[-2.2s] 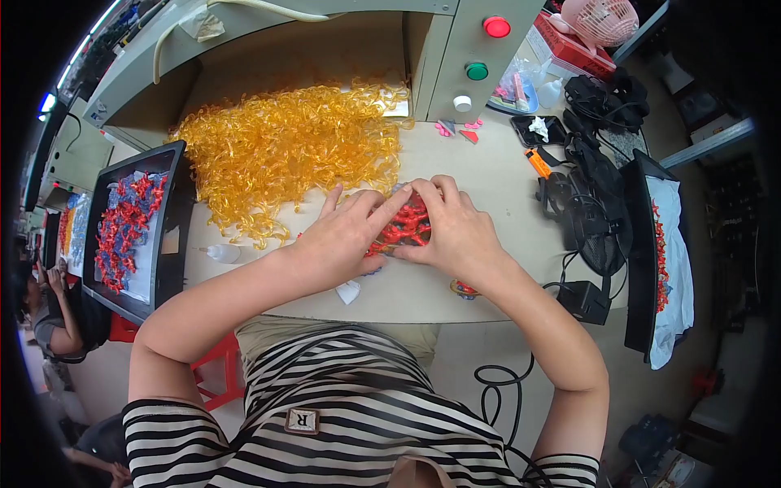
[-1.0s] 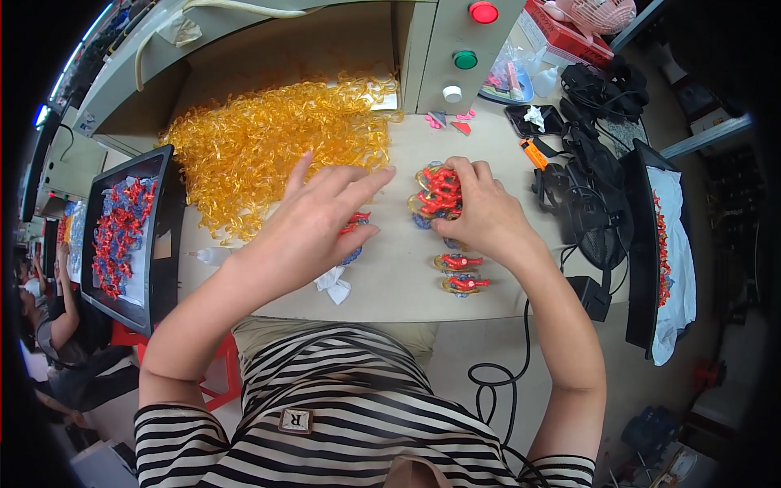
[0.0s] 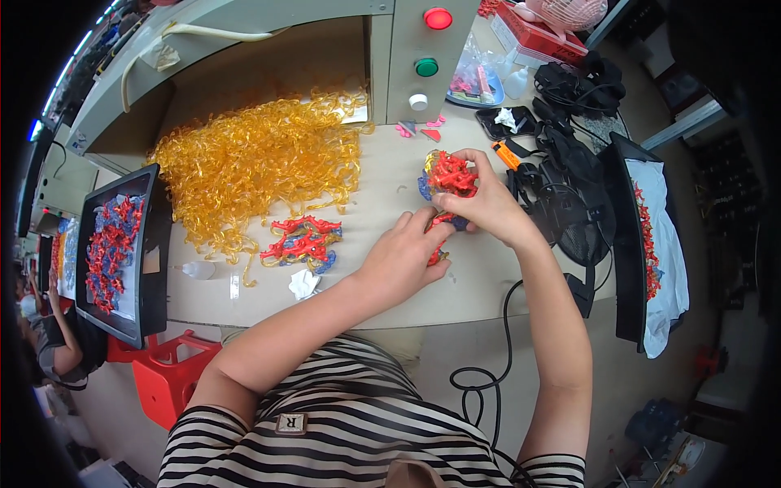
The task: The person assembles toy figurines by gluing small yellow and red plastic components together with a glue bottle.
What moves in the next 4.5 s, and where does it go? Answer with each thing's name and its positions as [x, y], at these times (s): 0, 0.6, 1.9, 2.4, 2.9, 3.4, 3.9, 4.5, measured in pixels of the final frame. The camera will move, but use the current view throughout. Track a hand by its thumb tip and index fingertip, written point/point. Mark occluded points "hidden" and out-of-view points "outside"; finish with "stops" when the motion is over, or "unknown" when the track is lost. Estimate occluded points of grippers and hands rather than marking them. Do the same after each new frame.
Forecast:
bunch of red, blue and yellow figurines: [448, 177] [674, 217] hidden hidden hidden hidden hidden hidden
pair of red, blue and yellow figurines: [442, 238] [639, 229] hidden hidden hidden hidden hidden hidden
bunch of red, blue and yellow figurines: [303, 242] [303, 242] [303, 242] [303, 242] [301, 248] [360, 220] [429, 372] [640, 389]
left hand: [444, 262]/[452, 231] [638, 247]/[649, 227] [271, 452]/[285, 427] [282, 261]/[278, 203] [295, 264]/[288, 199] [278, 261]/[273, 203] [384, 415]/[414, 410] [405, 377]/[423, 372]
right hand: [440, 199]/[460, 161] [677, 216]/[678, 209] [535, 364]/[529, 368] [306, 264]/[319, 202] [304, 267]/[306, 231] [340, 218]/[358, 201] [432, 344]/[407, 344] [664, 377]/[648, 365]

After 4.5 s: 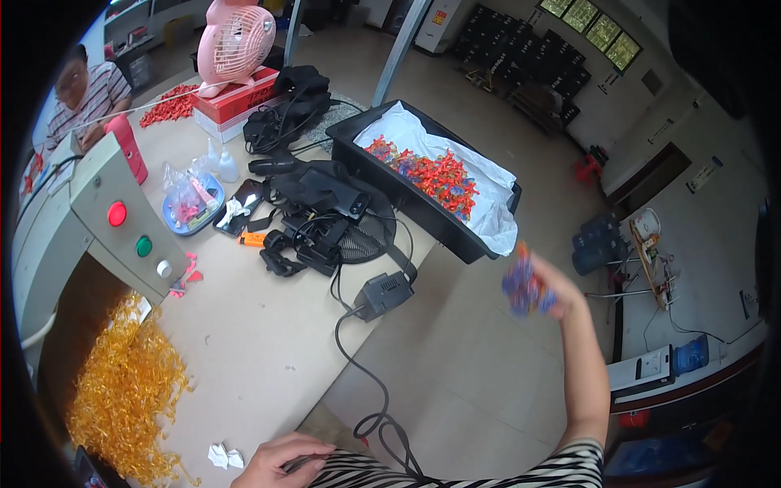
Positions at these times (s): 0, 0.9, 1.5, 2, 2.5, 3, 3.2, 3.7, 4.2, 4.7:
bunch of red, blue and yellow figurines: [526, 285] [422, 160] hidden hidden hidden hidden hidden hidden hidden hidden
left hand: [325, 466]/[330, 453] [295, 425]/[298, 412] outside unknown
right hand: [534, 259]/[514, 263] [434, 138]/[444, 142] [405, 479]/[386, 460] unknown

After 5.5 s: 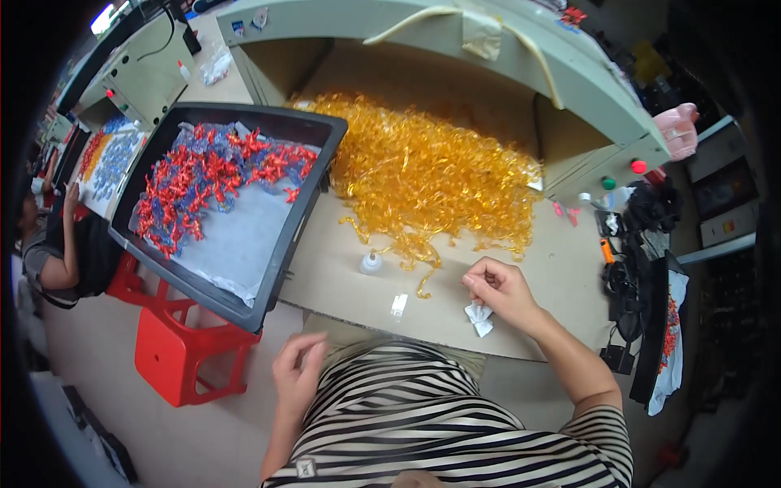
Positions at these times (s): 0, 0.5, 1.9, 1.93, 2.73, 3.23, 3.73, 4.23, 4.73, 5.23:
small white glue bottle: [371, 262] [360, 276] [416, 277] [418, 277] [419, 283] [433, 282] [417, 292] [406, 300] [406, 294] [412, 292]
crumpled white tissue: [480, 317] [480, 317] [480, 317] [480, 317] [480, 317] [480, 317] [474, 286] [430, 296] stops
left hand: [323, 348]/[320, 337] [369, 293]/[361, 271] [420, 294]/[420, 272] [422, 293]/[422, 271] [426, 299]/[427, 276] [435, 296]/[441, 271] [421, 308]/[422, 283] [413, 314]/[409, 287] [411, 308]/[411, 283] [176, 240]/[150, 199]
right hand: [464, 284]/[465, 287] [453, 302]/[456, 287] [499, 189]/[507, 174] [504, 179]/[510, 166] [457, 168]/[466, 148] [503, 139]/[505, 135] [478, 301]/[480, 284] [632, 348]/[635, 333] [712, 384]/[712, 375] [428, 334]/[442, 268]

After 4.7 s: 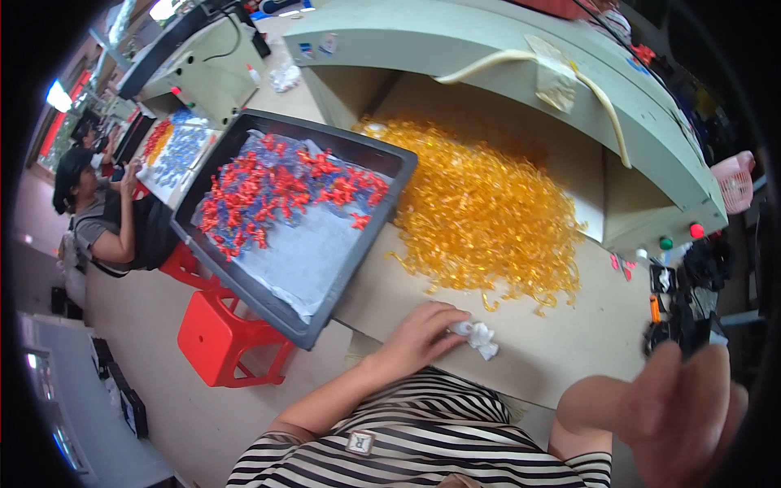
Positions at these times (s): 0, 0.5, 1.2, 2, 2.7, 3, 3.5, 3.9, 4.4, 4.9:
small white glue bottle: [460, 328] [466, 329] [471, 331] [510, 321] [518, 332] [516, 333] [506, 340] [518, 332] [539, 333] [567, 354]
red figurine on a blue base: hidden hidden hidden hidden [479, 330] [461, 321] [442, 310] [406, 308] [466, 320] [461, 321]
left hand: [462, 341]/[467, 319] [250, 242]/[228, 201] [291, 230]/[277, 214] [277, 189]/[269, 166] [466, 327]/[488, 320] [455, 325]/[474, 317] [443, 336]/[449, 305] [412, 336]/[409, 296] [467, 351]/[469, 305] [464, 342]/[469, 298]
right hand: [688, 482]/[692, 474] [472, 370]/[499, 310] [465, 342]/[467, 318] [502, 330]/[516, 302] [514, 342]/[521, 318] [511, 343]/[519, 322] [499, 349]/[500, 333] [506, 339]/[515, 325] [540, 337]/[537, 325] [554, 351]/[567, 345]

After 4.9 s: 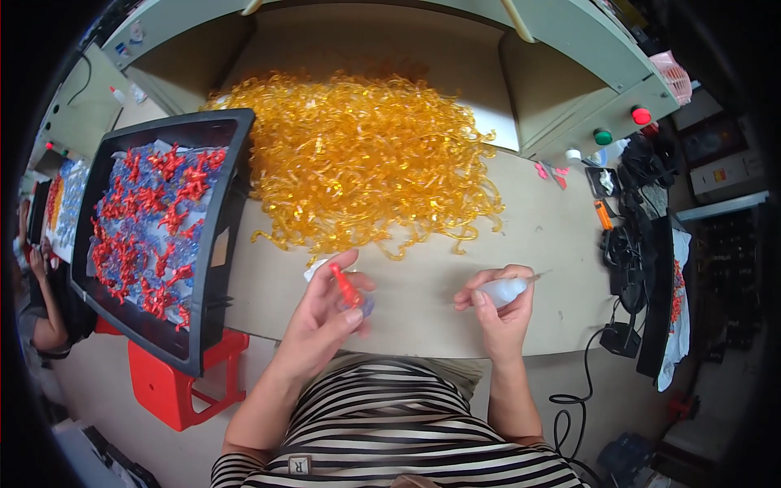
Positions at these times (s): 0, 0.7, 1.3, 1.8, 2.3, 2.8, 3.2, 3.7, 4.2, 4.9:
small white glue bottle: [502, 292] [497, 266] [496, 295] [472, 312] [460, 314] [458, 314] [482, 318] [475, 314] [462, 319] [461, 320]
red figurine on a blue base: [349, 290] [348, 289] [387, 300] [376, 295] [365, 286] [371, 281] [386, 294] [388, 291] [395, 286] [405, 288]
curved translucent yellow piece: [463, 240] [463, 246] [434, 292] [435, 297] [411, 291] [410, 287] [432, 294] [425, 294] [405, 295] [397, 298]
left hand: [359, 315]/[353, 258] [357, 300]/[366, 262] [409, 304]/[411, 279] [409, 323]/[418, 316] [403, 297]/[404, 292] [399, 298]/[408, 283] [399, 325]/[408, 275] [391, 313]/[400, 280] [392, 308]/[399, 283] [397, 311]/[403, 286]
right hand: [484, 291]/[500, 278] [480, 257]/[483, 244] [458, 296]/[458, 290] [432, 317]/[430, 304] [422, 316]/[422, 301] [421, 315]/[421, 301] [441, 313]/[446, 298] [438, 306]/[440, 294] [428, 307]/[431, 294] [432, 304]/[429, 294]

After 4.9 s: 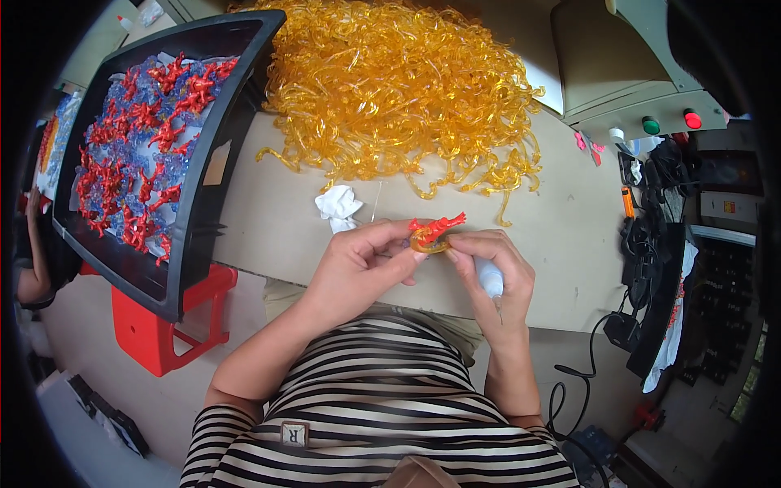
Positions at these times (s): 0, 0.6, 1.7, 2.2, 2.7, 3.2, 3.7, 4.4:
small white glue bottle: [489, 277] [490, 271] [490, 263] [469, 273] [499, 248] [514, 255] [491, 269] [488, 272]
red figurine on a blue base: [433, 232] [440, 226] [431, 216] [418, 214] [415, 201] [424, 207] [426, 212] hidden
curved translucent yellow piece: [426, 242] [427, 241] [421, 228] [403, 226] [396, 214] [403, 218] [406, 222] hidden
left hand: [421, 257]/[431, 229] [424, 250]/[435, 228] [417, 238]/[432, 229] [411, 245]/[423, 221] [402, 226]/[418, 223] [415, 233]/[422, 231] [420, 238]/[424, 236] unknown
right hand: [459, 254]/[460, 242] [460, 247]/[464, 235] [453, 246]/[455, 232] [444, 248]/[445, 228] [458, 241]/[471, 215] [516, 266]/[512, 244] [460, 280]/[499, 252] [451, 284]/[496, 255]

